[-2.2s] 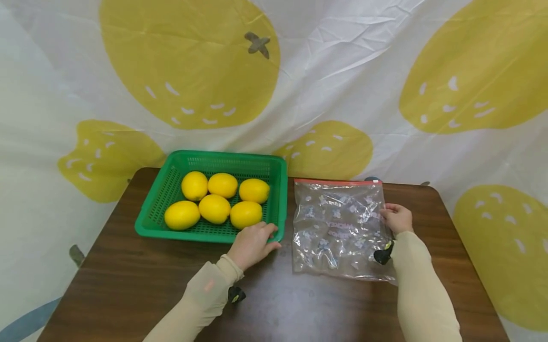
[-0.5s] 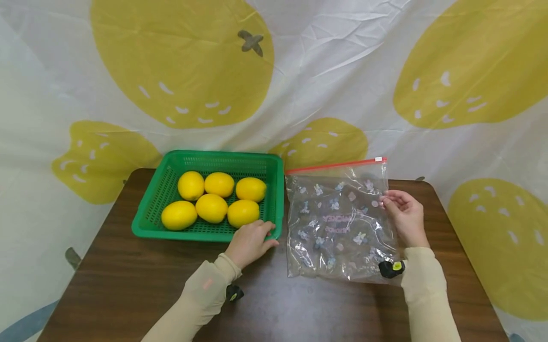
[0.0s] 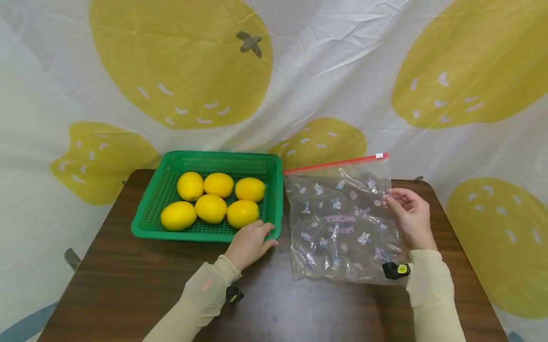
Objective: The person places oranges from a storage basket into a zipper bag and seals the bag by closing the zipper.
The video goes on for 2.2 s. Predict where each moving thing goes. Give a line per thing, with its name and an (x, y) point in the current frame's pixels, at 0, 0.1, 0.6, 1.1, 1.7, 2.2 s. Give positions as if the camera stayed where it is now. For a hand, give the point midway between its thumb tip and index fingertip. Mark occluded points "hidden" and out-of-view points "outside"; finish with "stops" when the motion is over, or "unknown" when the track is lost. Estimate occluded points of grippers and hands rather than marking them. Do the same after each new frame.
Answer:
left hand: (280, 232) (279, 233) (279, 233) (277, 236) (312, 187) (358, 159)

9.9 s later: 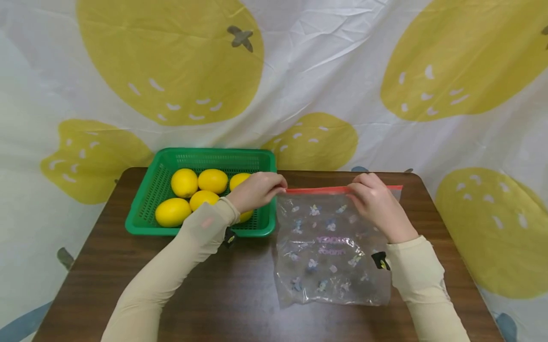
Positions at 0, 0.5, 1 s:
left hand: (290, 190) (293, 202) (322, 197)

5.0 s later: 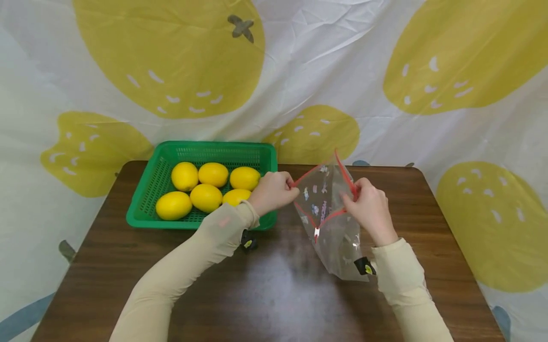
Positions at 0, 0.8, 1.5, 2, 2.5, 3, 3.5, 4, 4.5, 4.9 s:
left hand: (296, 189) (297, 196) (278, 189) (283, 188) (289, 188) (278, 189) (295, 195) (296, 194) (290, 193) (261, 187)
right hand: (348, 193) (344, 190) (364, 197) (363, 198) (349, 193) (358, 193) (348, 188) stops

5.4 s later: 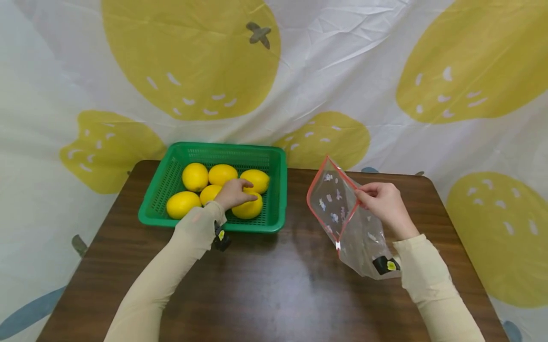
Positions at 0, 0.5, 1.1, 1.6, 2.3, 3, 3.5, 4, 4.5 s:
yellow lemon-like fruit: (247, 205) (248, 204) (248, 205) (247, 206) (259, 193) (295, 189) (316, 187) (319, 192) (316, 198)
left hand: (260, 190) (259, 198) (259, 200) (258, 200) (267, 187) (299, 181) (317, 181) (321, 185) (321, 192)

